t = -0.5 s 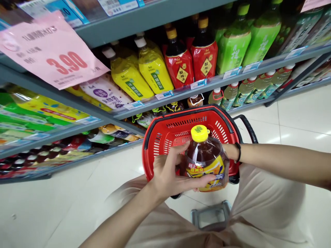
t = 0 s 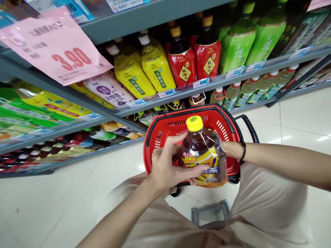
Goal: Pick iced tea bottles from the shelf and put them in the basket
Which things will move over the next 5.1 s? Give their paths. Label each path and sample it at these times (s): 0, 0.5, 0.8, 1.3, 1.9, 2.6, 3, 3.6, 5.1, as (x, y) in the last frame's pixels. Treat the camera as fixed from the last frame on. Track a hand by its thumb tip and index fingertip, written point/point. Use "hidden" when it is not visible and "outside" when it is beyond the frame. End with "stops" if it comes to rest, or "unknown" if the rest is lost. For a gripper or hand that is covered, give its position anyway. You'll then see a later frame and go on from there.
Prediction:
iced tea bottle with yellow cap: (203, 155) (191, 145) (186, 138) stops
left hand: (209, 167)/(190, 137) (175, 129)/(176, 129) (186, 131)/(180, 122) (182, 126)/(181, 123) (186, 131)/(181, 124) (185, 130)/(182, 125) stops

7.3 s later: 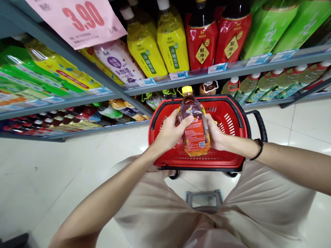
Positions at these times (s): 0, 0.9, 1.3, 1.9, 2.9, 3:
iced tea bottle with yellow cap: (194, 123) (194, 123) (192, 115) (181, 105) (172, 112) (172, 112)
left hand: (193, 115)/(191, 114) (194, 115)/(191, 113) (189, 108)/(187, 103) (154, 80)/(185, 87) (151, 93)/(173, 97) (151, 93)/(174, 96)
right hand: (201, 114)/(189, 121) (201, 110)/(186, 121) (202, 103)/(186, 115) (193, 123)/(189, 122) (194, 122)/(179, 135) (193, 123)/(179, 135)

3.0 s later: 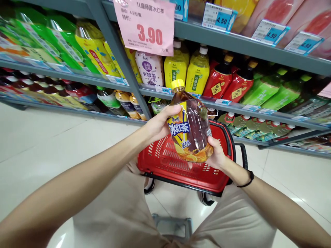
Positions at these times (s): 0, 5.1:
iced tea bottle with yellow cap: (188, 124) (189, 144)
right hand: (204, 137)/(184, 145) (180, 189)/(180, 186)

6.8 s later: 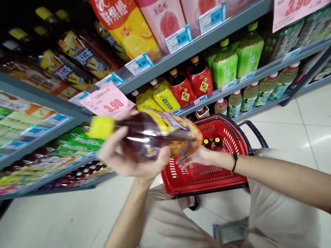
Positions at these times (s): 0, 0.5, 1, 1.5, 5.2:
iced tea bottle with yellow cap: (150, 134) (173, 137) (182, 147) (183, 155) (187, 162)
left hand: (169, 149)/(111, 130) (170, 149)/(135, 121) (181, 155)/(147, 124) (183, 158)/(169, 136) (179, 152)/(178, 144)
right hand: (182, 145)/(175, 156) (195, 128)/(181, 134) (199, 138)/(191, 141) (199, 150)/(195, 153) (200, 154)/(191, 157)

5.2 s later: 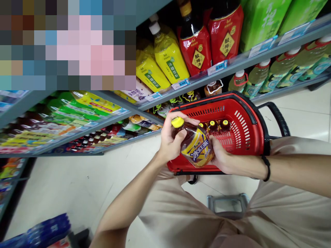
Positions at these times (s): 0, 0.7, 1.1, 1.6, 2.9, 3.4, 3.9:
iced tea bottle with yellow cap: (194, 143) (179, 128) (181, 123) (185, 126) (188, 134) (193, 129) (194, 132)
left hand: (188, 131)/(187, 120) (161, 108)/(159, 103) (157, 103)/(162, 104) (158, 102)/(166, 106) (188, 132)/(185, 130) (195, 128)/(192, 126) (174, 67)/(180, 71)
right hand: (207, 136)/(197, 138) (192, 131)/(187, 131) (200, 119)/(190, 131) (208, 125)/(196, 143) (223, 119)/(220, 118) (218, 122)/(217, 120) (217, 128)/(221, 127)

